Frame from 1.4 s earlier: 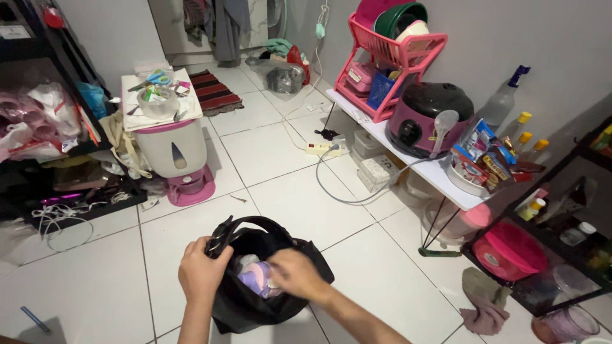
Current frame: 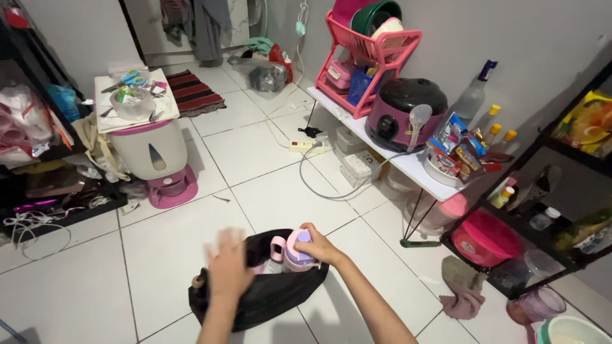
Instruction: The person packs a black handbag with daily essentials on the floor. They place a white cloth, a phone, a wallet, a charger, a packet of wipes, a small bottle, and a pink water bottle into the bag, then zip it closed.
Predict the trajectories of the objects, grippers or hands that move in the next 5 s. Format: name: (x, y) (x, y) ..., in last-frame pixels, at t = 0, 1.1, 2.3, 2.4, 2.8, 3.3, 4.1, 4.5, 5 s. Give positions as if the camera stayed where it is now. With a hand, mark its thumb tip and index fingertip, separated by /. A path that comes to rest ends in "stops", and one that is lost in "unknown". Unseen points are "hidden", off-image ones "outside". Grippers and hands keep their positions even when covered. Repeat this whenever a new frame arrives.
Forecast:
black handbag: (260, 291) (236, 271) (236, 283) (248, 285) (250, 284) (251, 287) (248, 274) (250, 272) (253, 276)
pink water bottle with purple lid: (300, 250) (280, 247) (288, 246) (286, 251) (285, 249) (285, 251) (294, 242) stops
left hand: (250, 269)/(241, 228) (287, 265)/(265, 233) (291, 248)/(277, 235) (259, 244)/(254, 240) (209, 273)/(206, 291) (206, 270)/(210, 276) (168, 248)/(168, 248) (168, 250)/(169, 251) (168, 253)/(170, 254)
right hand: (295, 246)/(298, 230) (313, 229)/(317, 222) (290, 248)/(292, 217) (290, 247)/(291, 217) (290, 246)/(290, 217) (291, 247)/(291, 219) (328, 221)/(325, 210) (334, 212)/(330, 210) (318, 229)/(320, 214)

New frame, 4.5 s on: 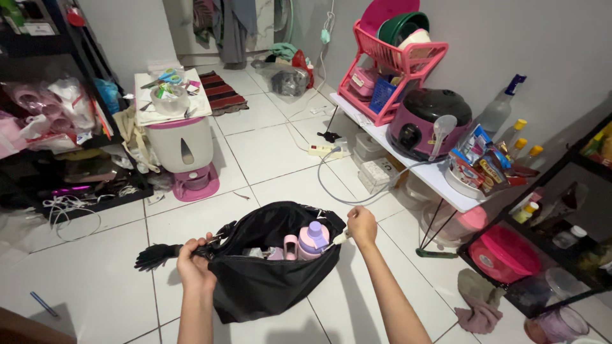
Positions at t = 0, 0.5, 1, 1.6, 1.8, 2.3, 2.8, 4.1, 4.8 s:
black handbag: (272, 269) (274, 273) (271, 266) (281, 283) (281, 283) (281, 276) (274, 279) (281, 282) (292, 281)
pink water bottle with purple lid: (313, 242) (314, 246) (314, 242) (325, 256) (323, 251) (320, 243) (311, 251) (307, 254) (306, 253)
left hand: (194, 242)/(195, 243) (194, 244)/(196, 245) (201, 230)/(201, 231) (200, 237)/(200, 239) (206, 238)/(207, 236) (197, 241)/(197, 242) (180, 252)/(179, 255) (197, 249)/(198, 251) (304, 261)/(292, 240)
right hand: (353, 217)/(350, 215) (337, 233)/(339, 218) (351, 230)/(350, 225) (341, 225)/(339, 206) (321, 230)/(317, 219) (354, 229)/(355, 221) (347, 235)/(338, 221) (347, 229)/(345, 228) (353, 218)/(354, 216)

